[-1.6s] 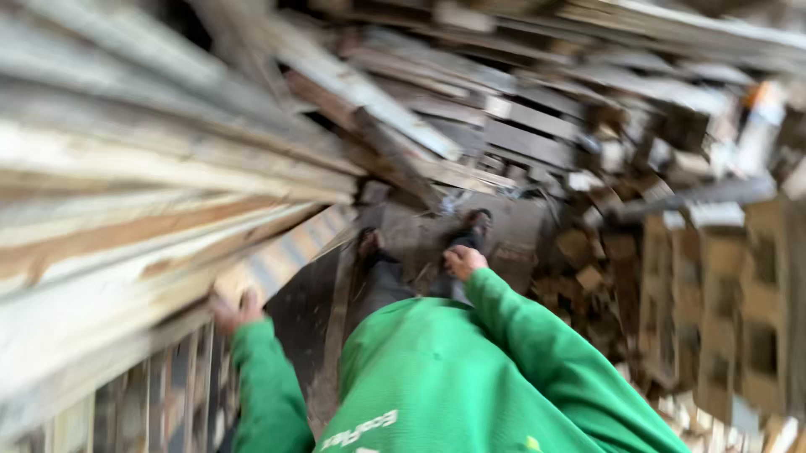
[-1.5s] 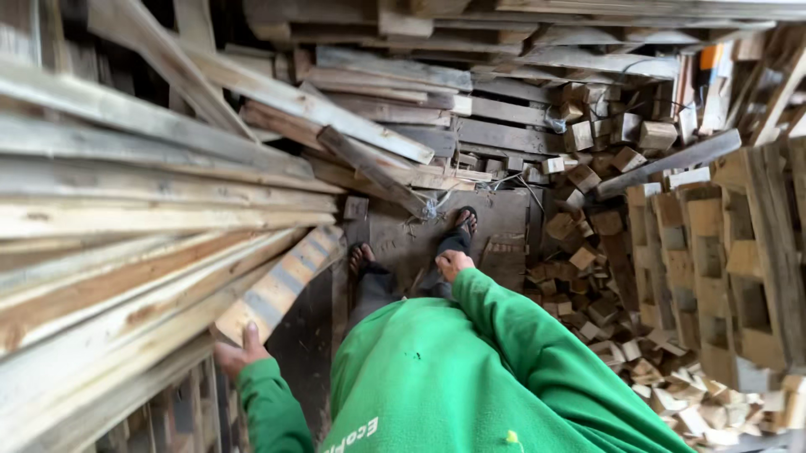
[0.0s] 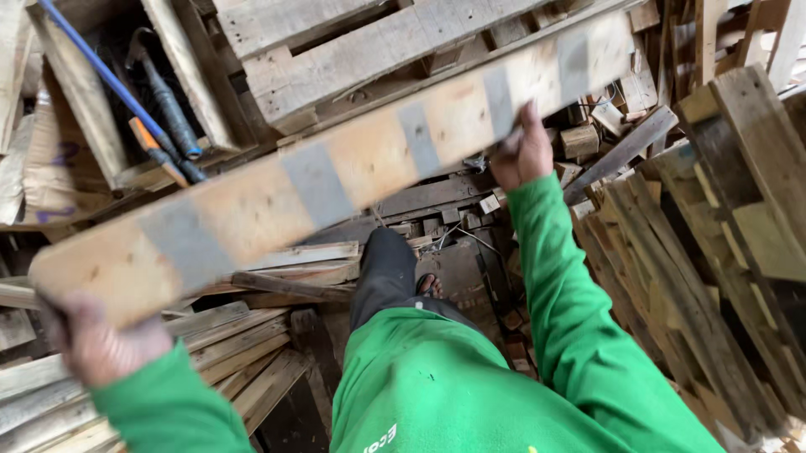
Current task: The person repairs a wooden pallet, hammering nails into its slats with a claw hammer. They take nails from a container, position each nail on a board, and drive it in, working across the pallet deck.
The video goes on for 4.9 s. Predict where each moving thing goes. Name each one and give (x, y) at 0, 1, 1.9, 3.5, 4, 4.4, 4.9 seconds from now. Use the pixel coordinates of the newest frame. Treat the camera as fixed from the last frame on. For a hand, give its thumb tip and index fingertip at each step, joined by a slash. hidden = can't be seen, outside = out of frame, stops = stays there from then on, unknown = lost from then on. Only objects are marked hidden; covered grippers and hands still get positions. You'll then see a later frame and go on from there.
tan wooden plank with grey stripes: (365, 161) outside (389, 2) outside outside (411, 6) outside
left hand: (89, 299)/(45, 265) (202, 13)/(181, 32) (179, 12)/(184, 29) outside/(176, 20) outside outside/(193, 8) (157, 5)/(166, 16)
right hand: (535, 100)/(508, 92) outside outside outside unknown

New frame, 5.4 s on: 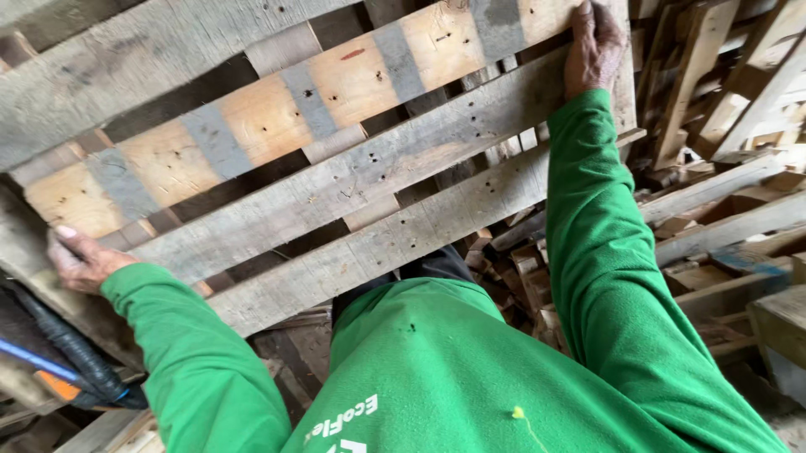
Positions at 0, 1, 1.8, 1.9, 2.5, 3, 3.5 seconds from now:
tan wooden plank with grey stripes: (309, 101) (300, 108) (298, 109) (289, 105) (318, 46) stops
left hand: (61, 226)/(54, 221) (408, 106)/(400, 29) (413, 109)/(402, 30) (424, 97)/(404, 15) (395, 174)/(381, 159) (184, 305)/(164, 309) (93, 265)/(73, 269)
right hand: (588, 4)/outside (549, 21)/(548, 17) (552, 20)/(546, 17) (549, 13)/(544, 10) (385, 176)/(373, 166) (208, 265)/(201, 265) (53, 184)/(30, 179)

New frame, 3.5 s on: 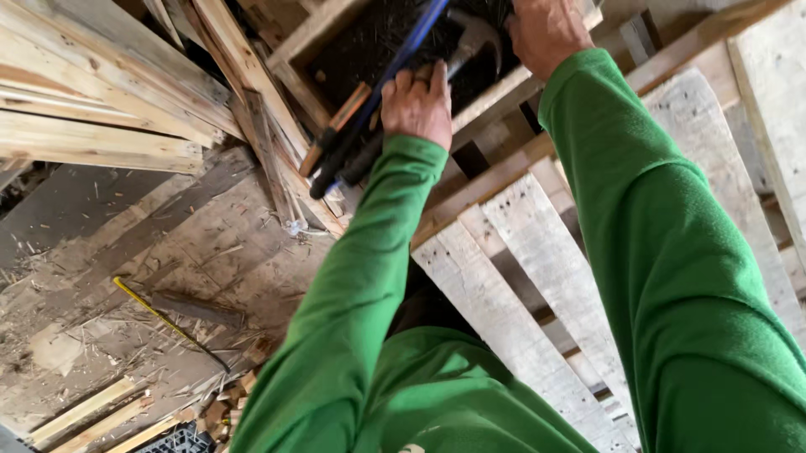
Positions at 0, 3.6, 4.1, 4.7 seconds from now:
claw hammer with black grip: (443, 73) (443, 73) (443, 73) (388, 130)
bunch of steel nails: hidden (478, 45) (459, 173) (355, 304)
left hand: (444, 83)/(437, 61) (464, 5)/(484, 25) (452, 136)/(465, 146) (364, 285)/(375, 283)
right hand: (511, 25)/(518, 3) (494, 25)/(490, 30) (482, 129)/(491, 126) (376, 162)/(348, 179)

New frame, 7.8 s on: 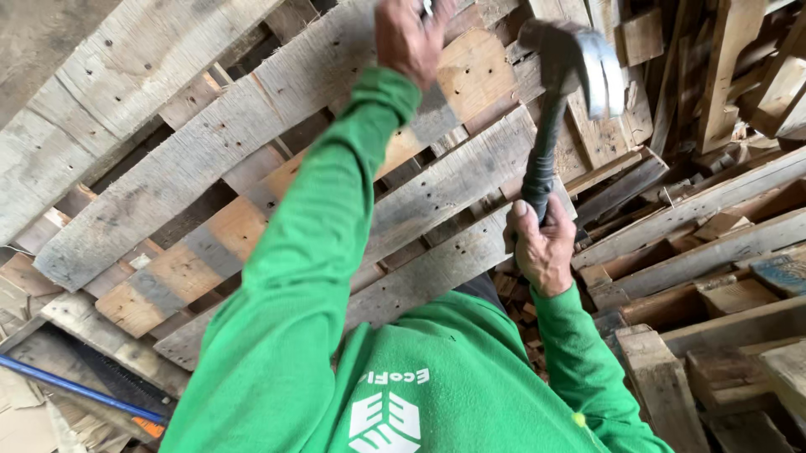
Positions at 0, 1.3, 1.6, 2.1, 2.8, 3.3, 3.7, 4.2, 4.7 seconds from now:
claw hammer with black grip: (549, 126) (572, 160) (563, 153) (757, 259) outside (735, 195) (694, 135) (460, 233) (519, 210)
bunch of steel nails: (426, 8) (473, 62) (489, 60) (466, 42) (433, 21) (422, 23) (408, 1) (421, 66) (427, 74)
left hand: (467, 5)/outside (498, 62)/(495, 45) (499, 64)/(499, 49) (483, 31)/(474, 18) outside outside outside (441, 50)/(437, 48) (450, 61)/(449, 48)
right hand: (520, 202)/(519, 199) (535, 223)/(533, 208) (536, 221)/(534, 215) (643, 257)/(627, 231) (702, 230)/(672, 222) outside/(795, 252) (600, 215)/(583, 217) (489, 262)/(496, 256) (502, 254)/(514, 241)

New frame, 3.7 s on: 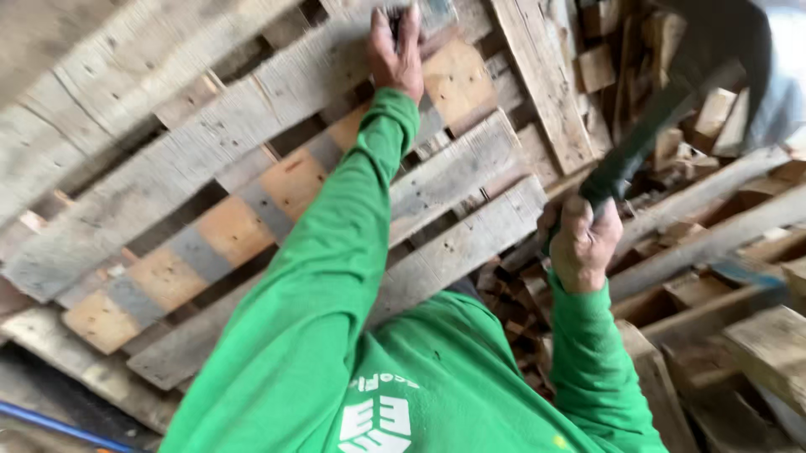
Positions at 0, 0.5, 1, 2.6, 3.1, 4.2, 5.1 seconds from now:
claw hammer with black grip: (649, 132) (449, 233) (502, 209) hidden (750, 190) (475, 65) (732, 70)
bunch of steel nails: (395, 23) (409, 77) (414, 84) (394, 42) (393, 50) outside outside
left hand: (411, 5)/(408, 12) (426, 64)/(422, 62) (434, 73)/(433, 62) (400, 30)/(405, 26) (404, 35)/(406, 44) outside outside
right hand: (575, 208)/(559, 213) (475, 262)/(481, 257) (486, 254)/(498, 242) (778, 183)/(721, 197) (736, 159)/(688, 163) (496, 118)/(507, 135) (669, 77)/(610, 55)

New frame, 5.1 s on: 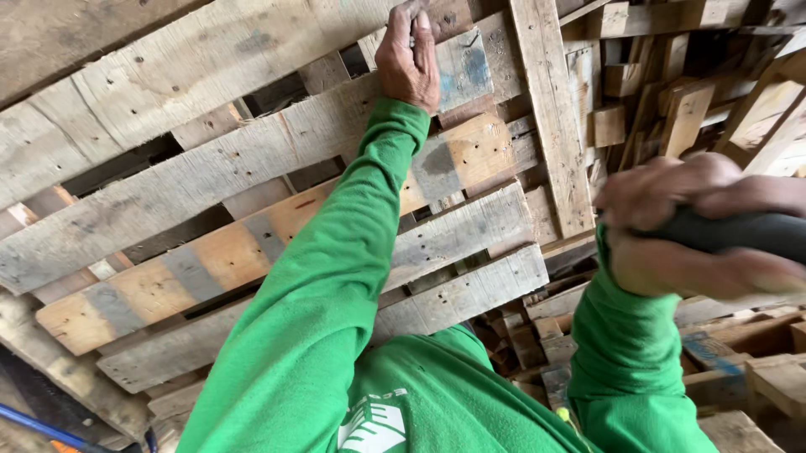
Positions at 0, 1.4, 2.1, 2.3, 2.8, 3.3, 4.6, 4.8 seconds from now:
claw hammer with black grip: (749, 234) (661, 97) (528, 175) (505, 150) (508, 200) (550, 147) (532, 154) (530, 155)
bunch of steel nails: (413, 28) (401, 19) (427, 100) (419, 99) (449, 71) (459, 72) (408, 40) (407, 33)
left hand: (421, 17)/(422, 4) (409, 1)/outside (421, 76)/(426, 69) (434, 68)/(435, 70) (469, 74)/(469, 57) (483, 83)/(482, 65) (423, 32)/(418, 30) (420, 25)/(417, 27)
right hand: (690, 222)/(637, 180) (610, 181)/(593, 201) (496, 223)/(497, 209) (492, 204)/(489, 199) (491, 255)/(487, 253) (536, 198)/(520, 210) outside/(776, 233) (527, 195)/(521, 219)

